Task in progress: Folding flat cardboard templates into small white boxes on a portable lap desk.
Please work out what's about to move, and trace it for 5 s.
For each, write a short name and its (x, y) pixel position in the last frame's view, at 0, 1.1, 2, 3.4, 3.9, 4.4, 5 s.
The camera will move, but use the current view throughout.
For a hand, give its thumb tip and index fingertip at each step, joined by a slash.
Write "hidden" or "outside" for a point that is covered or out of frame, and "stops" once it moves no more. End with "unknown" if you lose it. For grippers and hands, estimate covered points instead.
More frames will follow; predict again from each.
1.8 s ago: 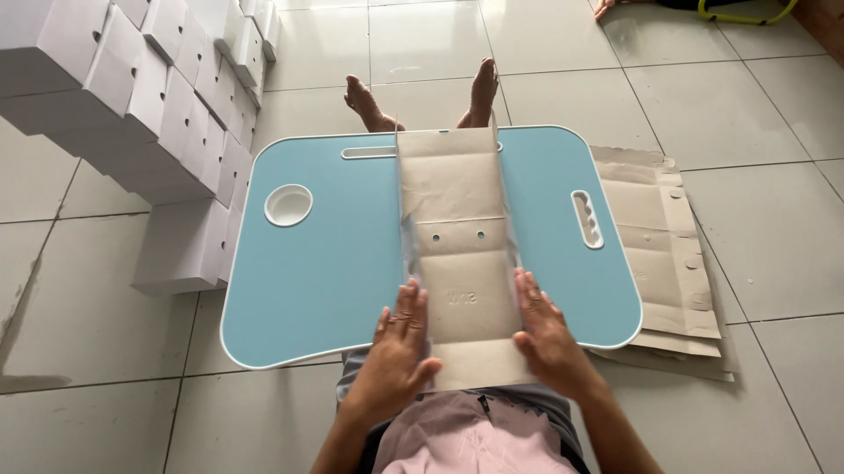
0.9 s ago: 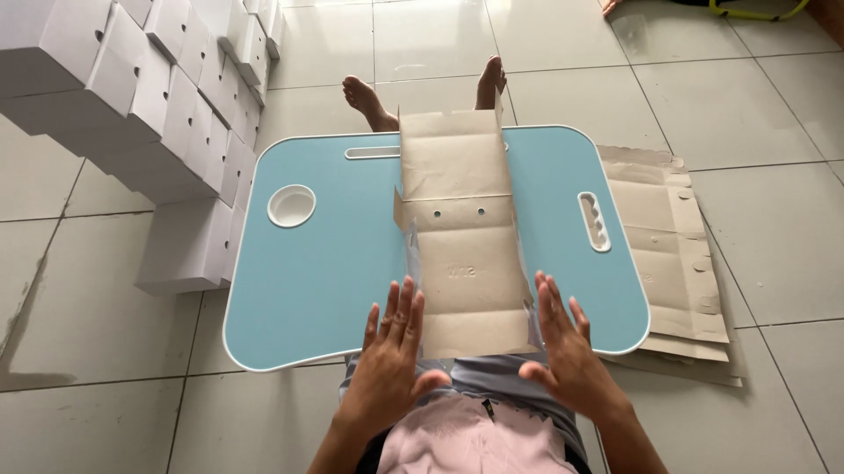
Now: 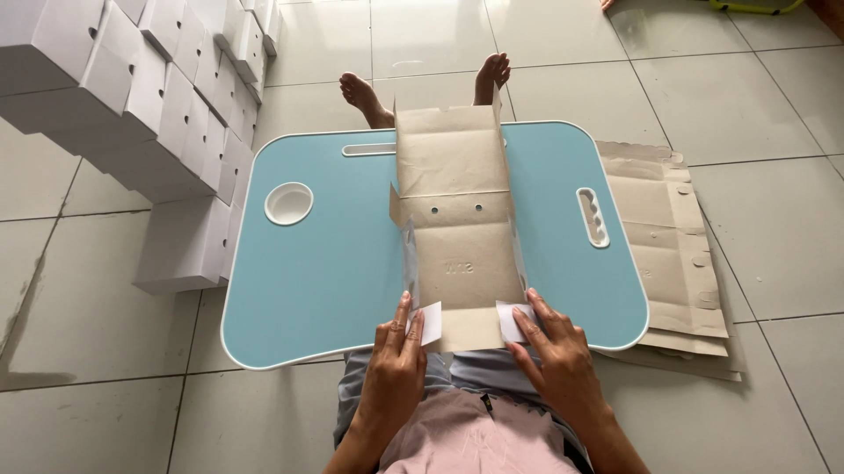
white and brown cardboard box template: (458, 234) (454, 240) (445, 235) (450, 237) (482, 238) (496, 235) (503, 233)
left hand: (421, 347)/(419, 315) (381, 321)/(385, 282) (503, 347)/(506, 323) (490, 356)/(510, 320) (436, 320)/(437, 289) (454, 347)/(459, 328) (474, 337)/(471, 323)
right hand: (510, 345)/(519, 311) (531, 318)/(532, 296) (527, 329)/(525, 295) (513, 337)/(501, 322) (575, 307)/(574, 289) (475, 363)/(475, 330) (508, 335)/(506, 312)

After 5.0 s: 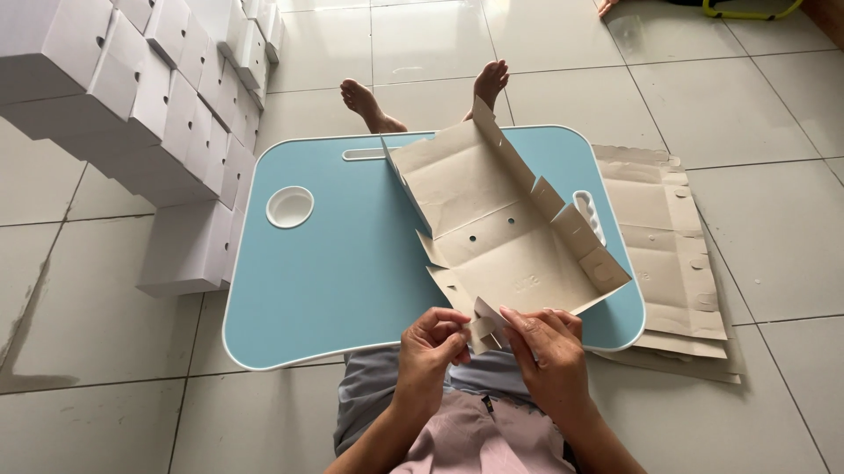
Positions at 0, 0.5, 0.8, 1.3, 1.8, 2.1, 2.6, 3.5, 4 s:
white and brown cardboard box template: (498, 234) (496, 237) (498, 238) (500, 236) (492, 238) (468, 234) (466, 233) (452, 235) (448, 236)
left hand: (470, 336)/(467, 322) (473, 335)/(461, 321) (471, 335)/(458, 315) (461, 327)/(446, 295) (444, 325)/(428, 286) (402, 303)/(398, 271) (535, 207)/(533, 195) (494, 258)/(508, 240) (490, 276)/(504, 252)
right hand: (503, 333)/(500, 310) (484, 343)/(479, 325) (477, 347)/(470, 325) (480, 347)/(476, 332) (472, 354)/(464, 335) (574, 259)/(569, 251) (530, 244)/(536, 267) (527, 254)/(524, 274) (524, 263)/(521, 278)

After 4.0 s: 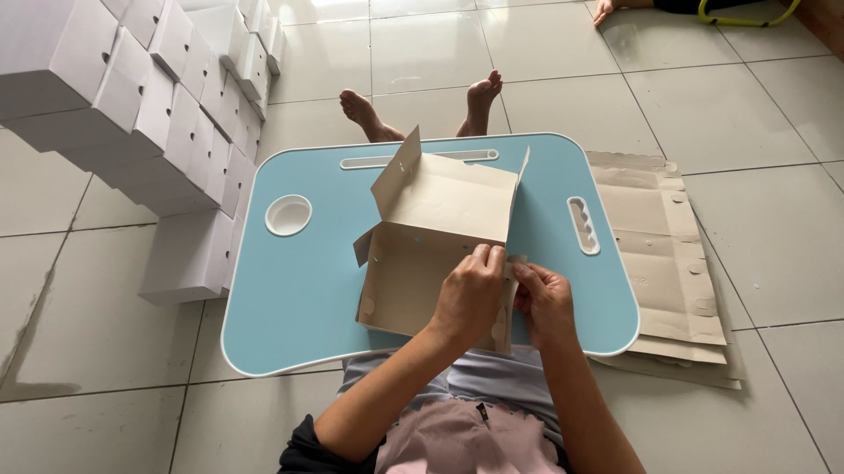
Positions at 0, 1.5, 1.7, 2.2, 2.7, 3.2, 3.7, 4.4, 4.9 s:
white and brown cardboard box template: (443, 241) (447, 243) (450, 242) (464, 237) (482, 238) (481, 240) (476, 234) (485, 243) (489, 250)
left hand: (484, 280)/(498, 256) (505, 288)/(513, 258) (508, 295)/(519, 241) (361, 249)/(358, 226) (403, 261)/(401, 255) (424, 281)/(412, 284) (413, 300)/(422, 274) (420, 287)/(424, 277) (439, 296)/(440, 283)
right hand: (519, 267)/(515, 282) (515, 262)/(513, 266) (509, 263)/(518, 255) (549, 232)/(550, 220) (427, 284)/(417, 264) (402, 259)/(407, 270) (401, 224)/(407, 235) (446, 282)/(431, 250) (456, 291)/(443, 267)

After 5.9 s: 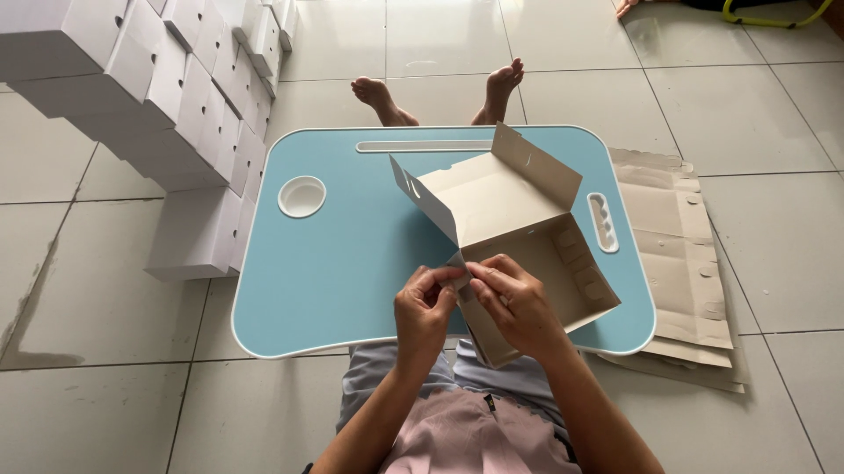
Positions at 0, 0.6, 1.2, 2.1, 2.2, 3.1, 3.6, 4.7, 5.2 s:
white and brown cardboard box template: (514, 242) (518, 239) (514, 245) (494, 246) (493, 243) (491, 245) (487, 237) (458, 259) (449, 258)
left hand: (454, 289)/(463, 277) (455, 283)/(460, 262) (457, 281)/(443, 253) (440, 264)/(411, 227) (441, 265)/(409, 219) (436, 242)/(416, 208) (429, 221)/(432, 199) (483, 309)/(459, 312) (456, 292)/(458, 289)
right hand: (476, 284)/(463, 265) (483, 285)/(475, 264) (470, 297)/(458, 275) (474, 319)/(453, 291) (516, 285)/(499, 261) (528, 203)/(538, 165) (530, 211)/(546, 161) (478, 297)/(490, 265) (500, 301)/(503, 286)

